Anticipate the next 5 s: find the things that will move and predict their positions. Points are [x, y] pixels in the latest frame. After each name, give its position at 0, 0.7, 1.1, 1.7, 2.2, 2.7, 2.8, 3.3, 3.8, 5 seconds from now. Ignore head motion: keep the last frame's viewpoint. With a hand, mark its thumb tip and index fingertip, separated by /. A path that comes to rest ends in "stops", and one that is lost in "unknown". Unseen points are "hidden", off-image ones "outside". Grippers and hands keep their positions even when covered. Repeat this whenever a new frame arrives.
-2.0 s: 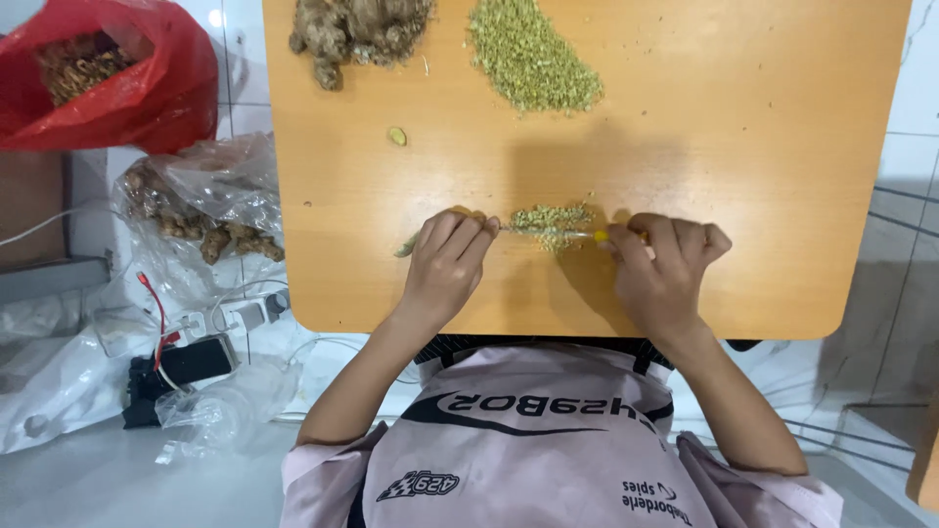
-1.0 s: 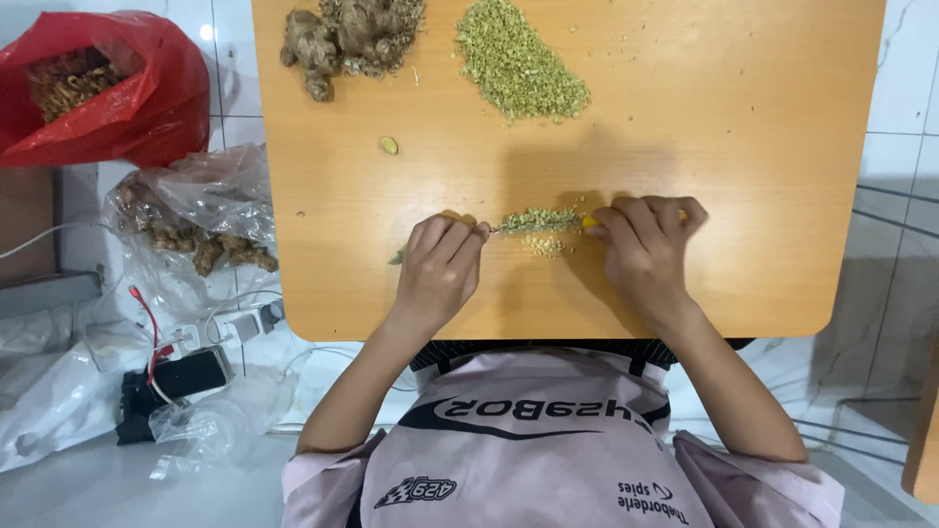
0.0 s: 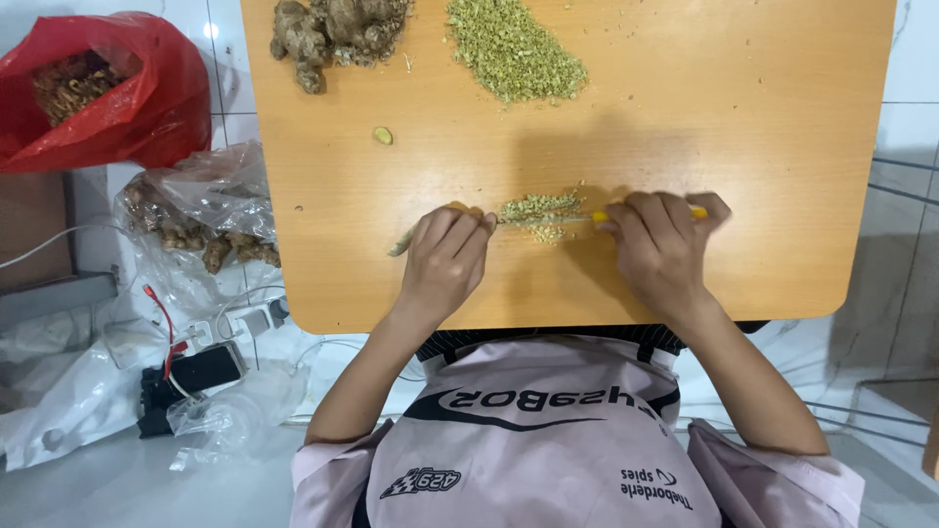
yellow-handled knife: [588, 219] [589, 201] [592, 203] [587, 187] [588, 184] [586, 182] [585, 185] [577, 177] [579, 180] [582, 191]
right hand: [609, 211]/[615, 215] [605, 191]/[612, 193] [598, 193]/[610, 194] [602, 167]/[613, 181] [597, 164]/[610, 179] [594, 164]/[609, 181] [596, 167]/[612, 184] [587, 156]/[600, 178] [599, 155]/[603, 181] [611, 168]/[606, 197]

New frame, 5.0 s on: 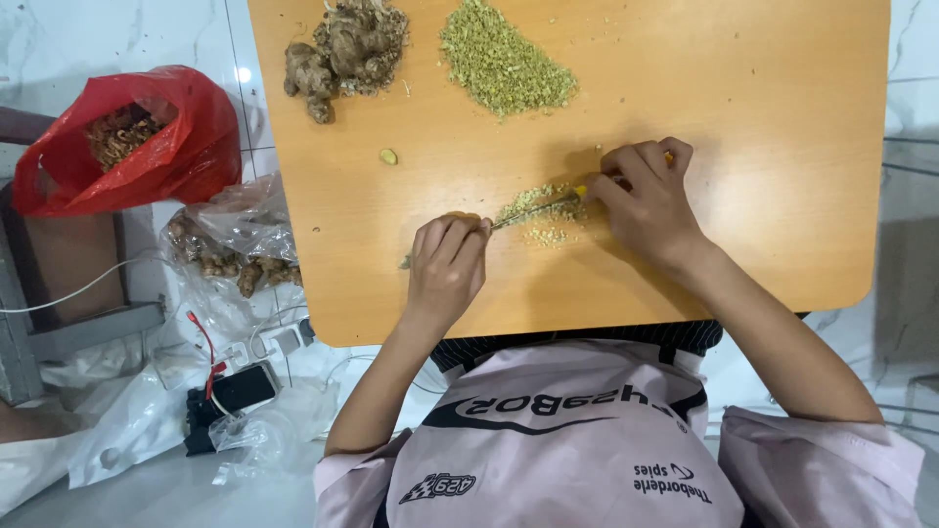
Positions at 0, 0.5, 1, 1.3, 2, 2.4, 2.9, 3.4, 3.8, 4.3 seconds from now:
yellow-handled knife: [575, 194] [566, 176] [569, 187] [572, 193] [574, 190] [579, 186] [583, 183] [579, 183] [585, 195] [585, 203]
right hand: [602, 170]/[600, 198] [578, 152]/[584, 174] [586, 163]/[588, 183] [593, 172]/[593, 190] [597, 165]/[592, 185] [604, 160]/[599, 181] [610, 153]/[601, 178] [590, 154]/[596, 178] [614, 170]/[606, 197] [591, 194]/[601, 192]

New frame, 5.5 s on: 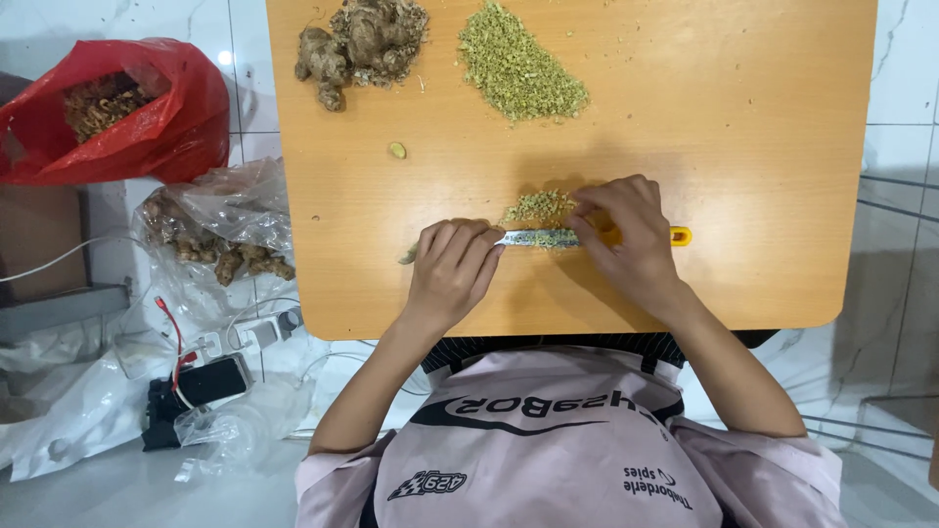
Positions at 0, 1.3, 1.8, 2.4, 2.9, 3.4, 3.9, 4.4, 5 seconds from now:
yellow-handled knife: [588, 236] [578, 186] [586, 194] [595, 181] [597, 187] [617, 169] [623, 151] [624, 179] [610, 189]
left hand: [498, 243]/[500, 236] [474, 222]/[489, 215] [486, 221]/[496, 217] [504, 219]/[501, 229] [505, 219]/[503, 227] [373, 329]/[380, 322] [395, 343]/[398, 336] [417, 335]/[422, 321] [474, 286]/[486, 259]
right hand: [568, 218]/[572, 196] [611, 174]/[608, 173] [616, 179]/[615, 184] [625, 154]/[625, 163] [626, 166]/[628, 171] [656, 157]/[643, 167] [663, 140]/[650, 151] [673, 179]/[657, 180] [646, 183]/[638, 183]

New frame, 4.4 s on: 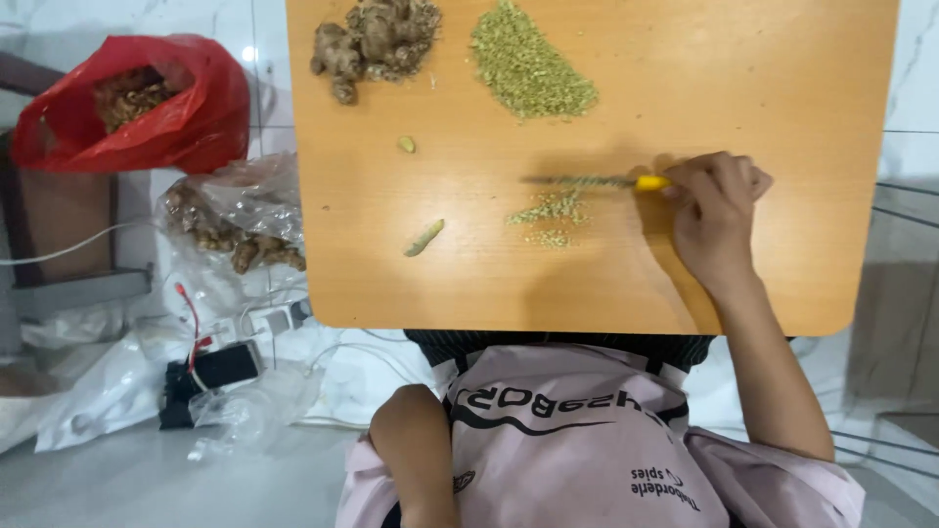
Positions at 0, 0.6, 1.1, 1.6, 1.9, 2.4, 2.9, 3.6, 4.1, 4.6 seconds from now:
yellow-handled knife: [634, 182] [619, 191] [596, 196] [601, 197] [607, 202] [613, 206] [612, 198] [608, 184] [601, 166] [608, 189]
left hand: [423, 328]/[428, 315] [476, 281]/[489, 255] [495, 210]/[511, 211] [505, 209]/[511, 215] [512, 211]/[517, 217] stops
right hand: [683, 183]/[666, 184] [655, 186]/[647, 186] [619, 182]/[622, 183] [624, 180]/[627, 188] [640, 188]/[639, 200] [663, 194]/[649, 210] [656, 185]/[644, 199] [631, 163]/[638, 182] [613, 144]/[621, 159] [642, 162]/[636, 187]

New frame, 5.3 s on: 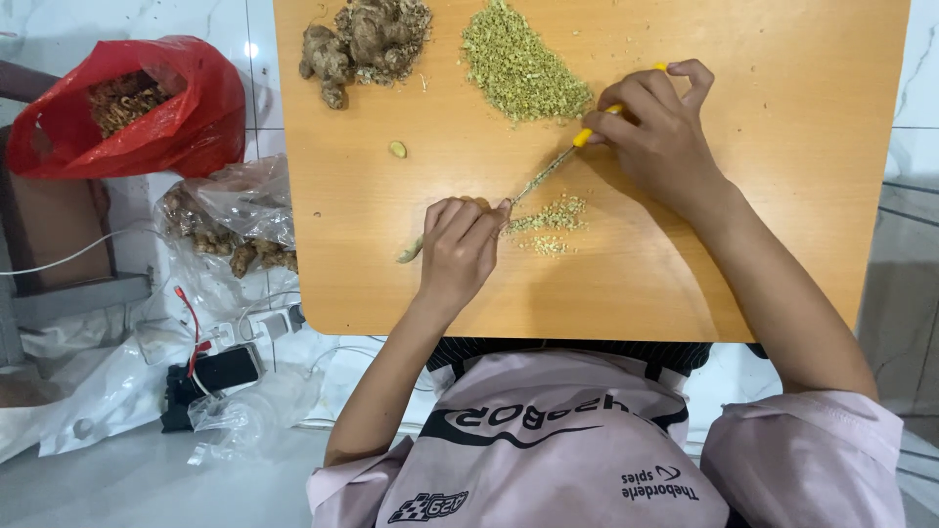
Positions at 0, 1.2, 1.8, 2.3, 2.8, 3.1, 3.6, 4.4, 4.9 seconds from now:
yellow-handled knife: [580, 141] [608, 197] [600, 200] [595, 203] [595, 217] [603, 206] [607, 203] [603, 227] [598, 231]
left hand: [506, 210]/[505, 218] [498, 217]/[504, 209] [488, 216]/[503, 210] [490, 220]/[500, 226] [493, 220]/[498, 224] [497, 223]/[504, 227] [490, 220]/[502, 221] [493, 217]/[499, 222] [484, 229]/[491, 232]
right hand: [576, 124]/[590, 127] [630, 186]/[637, 187] [623, 191]/[626, 191] [623, 194]/[621, 199] [634, 205]/[623, 220] [641, 192]/[631, 203] [638, 189]/[633, 202] [618, 224]/[631, 229] [618, 227]/[630, 227]

